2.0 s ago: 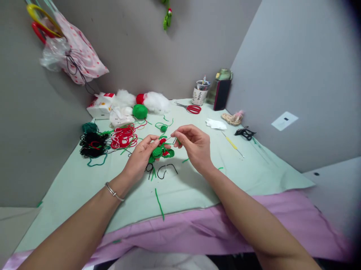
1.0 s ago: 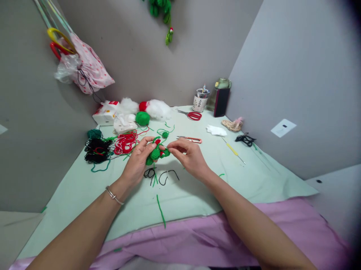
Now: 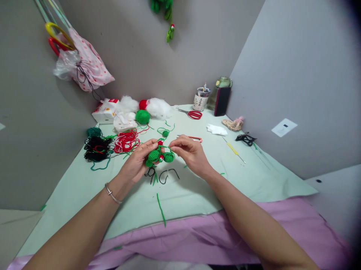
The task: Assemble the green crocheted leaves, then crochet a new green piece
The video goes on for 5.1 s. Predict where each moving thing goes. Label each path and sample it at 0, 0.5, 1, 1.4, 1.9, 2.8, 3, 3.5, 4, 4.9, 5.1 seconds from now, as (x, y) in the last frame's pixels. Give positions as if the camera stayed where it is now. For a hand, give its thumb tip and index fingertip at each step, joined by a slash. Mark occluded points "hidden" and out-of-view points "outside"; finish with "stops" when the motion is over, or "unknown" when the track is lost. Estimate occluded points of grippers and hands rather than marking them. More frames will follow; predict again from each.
green crocheted leaf bunch with red trim: (159, 156) (159, 158) (159, 156) (161, 159) (163, 164) (166, 168) (166, 168) (166, 171) (168, 168) (168, 174) (168, 171)
metal yarn needle: (167, 147) (168, 149) (167, 147) hidden hidden (175, 145) hidden hidden hidden (174, 146) (173, 145)
left hand: (162, 144)/(158, 144) (162, 144)/(158, 146) (160, 142)/(159, 143) (165, 145)/(162, 147) (169, 151)/(165, 155) (176, 159)/(170, 164) (175, 155)/(173, 162) (174, 157)/(171, 157) (174, 152)/(175, 155) (177, 161)/(180, 160) (176, 158)/(175, 157)
right hand: (170, 147)/(169, 149) (170, 147)/(169, 149) (169, 147)/(169, 151) (167, 148)/(166, 152) (165, 156)/(164, 158) (175, 141)/(176, 145) (172, 145)/(172, 149) (168, 150)/(172, 153) (167, 148)/(169, 152) (175, 139)/(177, 142) (174, 141)/(175, 143)

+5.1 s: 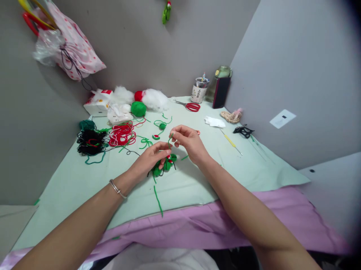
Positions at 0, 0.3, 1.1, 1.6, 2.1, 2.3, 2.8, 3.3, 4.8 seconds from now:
green crocheted leaf bunch with red trim: (165, 164) (164, 160) (166, 166) (166, 159) (163, 158) (166, 159) (164, 153) (158, 144) (157, 152)
metal yarn needle: (170, 137) hidden hidden hidden (175, 130) (176, 128) (172, 133) (165, 135) hidden
left hand: (173, 151)/(172, 149) (168, 145)/(165, 146) (175, 156)/(176, 155) (172, 151)/(172, 148) (169, 149)/(165, 148) (171, 149)/(167, 151) (165, 144)/(171, 141) (157, 135)/(155, 133) (165, 141)/(163, 142)
right hand: (171, 133)/(172, 135) (164, 140)/(167, 143) (173, 129)/(176, 134) (182, 123)/(184, 127) (176, 128)/(175, 130) (177, 126)/(177, 128) (173, 131)/(174, 133) (168, 135)/(168, 139) (166, 139)/(163, 139)

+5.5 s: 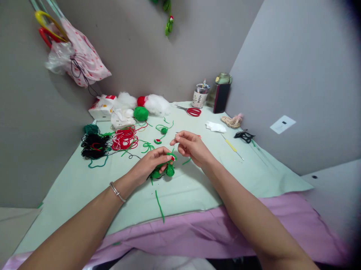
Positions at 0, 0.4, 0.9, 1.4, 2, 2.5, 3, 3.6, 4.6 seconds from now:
orange thread snips: (184, 135) (184, 135) (184, 135) (187, 135) (186, 132) (177, 143) (174, 148) (176, 138) (190, 134)
left hand: (175, 157)/(172, 160) (177, 162)/(173, 163) (172, 156)/(167, 160) (172, 149)/(168, 153) (168, 149)/(170, 145) (167, 148)/(167, 137) (169, 150)/(170, 139) (168, 149)/(168, 136) (165, 147)/(164, 136)
right hand: (174, 137)/(177, 141) (179, 133)/(184, 138) (187, 128)/(189, 134) (193, 138)/(187, 134) (185, 129)/(180, 134) (176, 144)/(172, 147) (173, 147)/(171, 152) (176, 139)/(173, 140) unknown

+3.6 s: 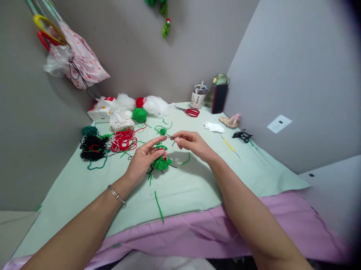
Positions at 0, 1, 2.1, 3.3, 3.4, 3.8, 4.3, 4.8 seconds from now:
green crocheted leaf bunch with red trim: (161, 163) hidden (162, 160) (156, 145) (158, 146) (167, 148) (165, 159) (163, 162)
orange thread snips: (174, 139) (183, 131) stops
left hand: (166, 149)/(166, 137) (163, 148)/(162, 137) (165, 159)/(164, 153) (157, 139)/(153, 141) (157, 140)/(153, 142) (162, 146)/(162, 143) (168, 151)/(167, 148) (169, 150)/(166, 154)

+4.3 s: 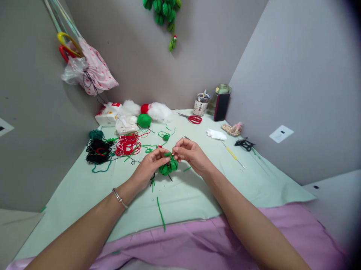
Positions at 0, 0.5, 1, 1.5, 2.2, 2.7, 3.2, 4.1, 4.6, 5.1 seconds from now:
green crocheted leaf bunch with red trim: (168, 165) (166, 168) (171, 162) (174, 155) (175, 155) (181, 160) stops
small red, white and green crocheted piece: (160, 147) (160, 147) (160, 147) (160, 147) (160, 147) (160, 147) hidden hidden (171, 146) (164, 148)
left hand: (172, 157)/(171, 154) (173, 156)/(170, 160) (176, 166)/(175, 159) (173, 167)/(174, 153) (172, 164)/(172, 151) (152, 145)/(154, 143) (164, 156)/(164, 145) (168, 150)/(168, 148) (171, 147)/(170, 150) (172, 148)/(172, 151)
right hand: (173, 149)/(177, 150) (169, 153)/(174, 153) (180, 142)/(184, 143) (185, 138)/(190, 140) (185, 137)/(191, 140) (174, 148)/(181, 150) (178, 141)/(183, 144) (177, 136)/(179, 140) (176, 147)/(174, 152) (176, 148)/(173, 152)

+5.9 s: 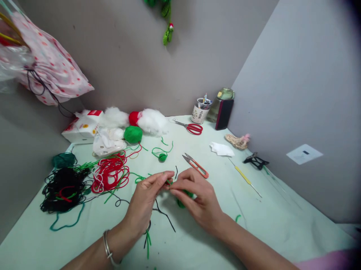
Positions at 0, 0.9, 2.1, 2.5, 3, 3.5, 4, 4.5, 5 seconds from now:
metal yarn needle: (176, 181) (178, 178) hidden hidden hidden hidden hidden (179, 171) (180, 171)
left hand: (169, 174)/(175, 175) (167, 186)/(180, 180) (168, 188)/(182, 173) (169, 188)/(183, 176) (168, 187)/(184, 177) (168, 186)/(177, 185) (168, 183)/(177, 180) (172, 186)/(181, 184) (174, 185)/(182, 185)
right hand: (175, 187)/(170, 189) (181, 180)/(176, 182) (180, 184)/(179, 193) (181, 183)/(177, 191) (181, 182)/(174, 188) (179, 183)/(177, 190) (178, 181)/(176, 187) (181, 176)/(178, 177) (182, 175)/(179, 177)

